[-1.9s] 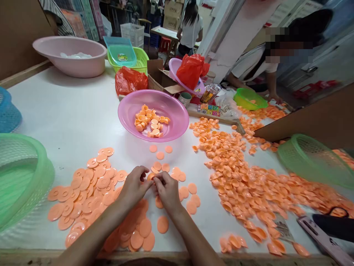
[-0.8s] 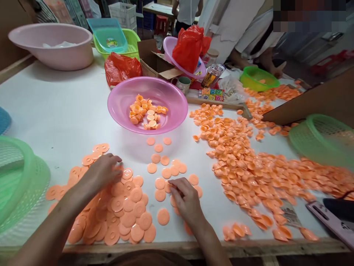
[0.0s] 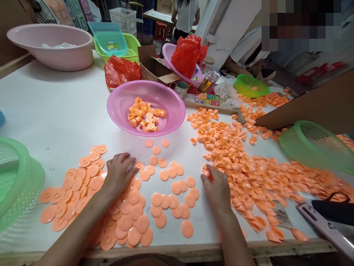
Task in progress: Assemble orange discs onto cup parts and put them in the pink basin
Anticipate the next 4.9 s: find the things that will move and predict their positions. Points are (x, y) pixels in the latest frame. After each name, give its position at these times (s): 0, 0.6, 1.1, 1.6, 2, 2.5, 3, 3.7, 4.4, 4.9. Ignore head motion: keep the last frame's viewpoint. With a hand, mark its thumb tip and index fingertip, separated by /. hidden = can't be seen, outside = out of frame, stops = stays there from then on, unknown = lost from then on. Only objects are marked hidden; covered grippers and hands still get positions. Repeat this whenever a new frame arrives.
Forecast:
orange cup part: hidden hidden (201, 162) (174, 164) (141, 166) (140, 165) (140, 165) hidden hidden hidden
orange disc: hidden hidden hidden (122, 168) (139, 169) (139, 166) (140, 165) hidden hidden hidden
orange cup part: hidden hidden hidden hidden (202, 173) (202, 173) (202, 173) (195, 166) (141, 160) (140, 160)
orange disc: hidden (127, 165) (125, 160) (130, 158) (130, 158) (130, 158) (130, 158) (130, 158) (141, 161) (140, 161)
left hand: (135, 166)/(136, 161) (126, 167)/(128, 160) (122, 156)/(120, 158) (122, 174)/(124, 175) (134, 168)/(139, 170) (139, 165)/(139, 166) (138, 167)/(136, 171) (124, 156)/(127, 153) (138, 160)/(142, 157) (139, 161)/(142, 159)
right hand: (206, 175)/(207, 166) (201, 171)/(200, 172) (202, 168)/(199, 167) (175, 159)/(176, 159) (145, 162)/(141, 163) (144, 164)/(142, 165) (142, 165)/(140, 170) (193, 164)/(194, 166) (146, 161)/(144, 163) (144, 161)/(140, 162)

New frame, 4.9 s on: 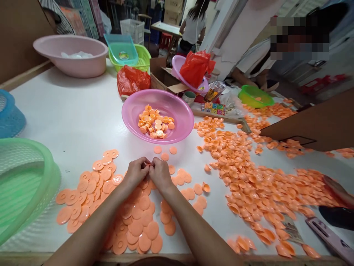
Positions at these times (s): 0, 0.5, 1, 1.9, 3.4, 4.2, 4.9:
orange cup part: (149, 166) (149, 125) hidden hidden hidden hidden hidden
orange disc: (148, 166) (150, 123) hidden hidden hidden hidden hidden
orange cup part: (206, 188) (206, 188) (202, 180) (148, 168) hidden hidden hidden
orange cup part: hidden hidden hidden hidden (180, 165) (144, 165) (143, 122)
orange disc: hidden hidden hidden hidden (143, 170) (143, 166) (146, 122)
left hand: (148, 166)/(151, 165) (155, 132)/(152, 121) (137, 170)/(141, 169) (145, 167)/(147, 168) (139, 172)/(142, 167) (142, 167)/(142, 169) (152, 125)/(148, 113)
right hand: (152, 166)/(149, 167) (212, 176)/(209, 176) (201, 177)/(200, 176) (152, 167)/(151, 169) (181, 164)/(179, 164) (147, 167)/(146, 170) (197, 172)/(198, 168)

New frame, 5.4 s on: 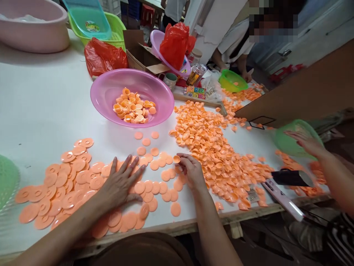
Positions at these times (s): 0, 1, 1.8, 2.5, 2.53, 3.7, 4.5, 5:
orange cup part: (177, 159) (141, 193) (143, 163) (136, 165) (136, 164) hidden hidden hidden
orange cup part: hidden hidden hidden hidden hidden (159, 161) (124, 163) (115, 118)
orange disc: hidden hidden hidden hidden hidden (119, 165) (123, 164) (113, 119)
left hand: (143, 198)/(146, 167) (125, 220)/(126, 186) (134, 188)/(132, 179) (131, 163)/(135, 161) (132, 162)/(136, 162) (114, 164)/(119, 162) (122, 163)/(123, 166) (113, 118)/(113, 119)
right hand: (181, 156)/(178, 154) (145, 190)/(138, 190) (143, 161)/(141, 163) (142, 161)/(139, 165) (142, 161)/(139, 165) (163, 160)/(160, 162) (128, 164)/(126, 167) (194, 156)/(191, 151)

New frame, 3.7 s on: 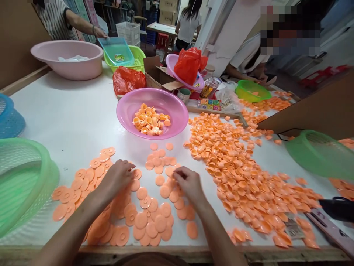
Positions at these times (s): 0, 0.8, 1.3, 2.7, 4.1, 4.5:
orange cup part: (174, 174) (140, 173) (137, 132) hidden hidden hidden
orange disc: (136, 174) (139, 174) (135, 132) hidden hidden hidden
orange cup part: hidden hidden (212, 170) (145, 185) (153, 165) hidden
orange disc: hidden hidden hidden (144, 183) (152, 163) hidden
orange cup part: hidden hidden hidden hidden (208, 179) (142, 170)
left hand: (132, 173)/(136, 172) (138, 173)/(140, 176) (135, 132)/(135, 132) (144, 187)/(147, 179) (155, 161)/(153, 159) (129, 152)/(129, 154)
right hand: (178, 174)/(175, 175) (144, 174)/(142, 177) (211, 171)/(207, 166) (152, 185)/(151, 188) (211, 178)/(206, 175) (145, 166)/(143, 168)

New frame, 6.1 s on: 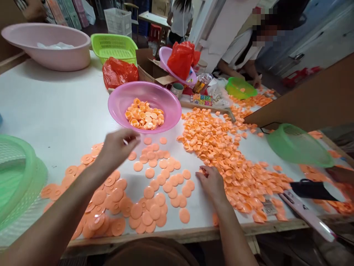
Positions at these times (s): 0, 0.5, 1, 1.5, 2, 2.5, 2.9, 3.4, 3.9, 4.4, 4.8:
orange cup part: (204, 172) (168, 198) (162, 186) (148, 187) (147, 185) (142, 143) stops
orange disc: hidden hidden (145, 187) (146, 188) (147, 186) (142, 144) stops
orange cup part: hidden hidden hidden hidden hidden hidden (218, 179) (172, 188) (162, 190) (153, 191) (152, 187)
orange disc: hidden hidden hidden hidden hidden (135, 197) (146, 188) (149, 190) (153, 191) (149, 190) (151, 188)
left hand: (141, 141)/(142, 138) (142, 203)/(146, 204) (140, 194)/(142, 185) (144, 190)/(149, 187) (144, 186)/(142, 193) (136, 198)/(138, 180) (143, 189)/(147, 182) (148, 193)/(151, 191) (146, 193)/(151, 187) (148, 190)/(150, 187) (149, 189)/(150, 193)
right hand: (200, 171)/(200, 168) (169, 193)/(165, 192) (166, 184)/(161, 181) (152, 186)/(152, 190) (149, 185)/(147, 191) (223, 179)/(225, 173) (210, 170)/(211, 175) (169, 187)/(172, 190) (159, 193)/(164, 188) (158, 188)/(156, 191) (156, 189)/(155, 192)

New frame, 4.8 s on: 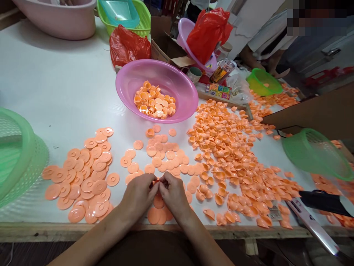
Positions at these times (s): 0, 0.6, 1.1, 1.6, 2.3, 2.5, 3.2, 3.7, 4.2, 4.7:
orange cup part: hidden hidden (201, 174) (145, 167) (144, 164) (139, 167) (137, 164) hidden hidden hidden
orange disc: hidden hidden hidden (138, 173) (139, 172) (136, 169) (136, 165) hidden hidden hidden
left hand: (155, 183)/(155, 187) (150, 158)/(152, 162) (133, 166)/(135, 164) (131, 169)/(134, 168) (136, 174)/(138, 167) (137, 170)/(138, 165) (135, 165)/(135, 170) (106, 162)/(100, 148) (140, 187)/(145, 186) (144, 195)/(146, 194)
right hand: (162, 183)/(161, 186) (180, 177)/(176, 175) (205, 176)/(208, 170) (147, 171)/(142, 170) (147, 167)/(141, 168) (143, 169)/(138, 172) (140, 170)/(135, 176) (158, 109)/(155, 103) (204, 181)/(202, 178) (193, 182)/(195, 176)

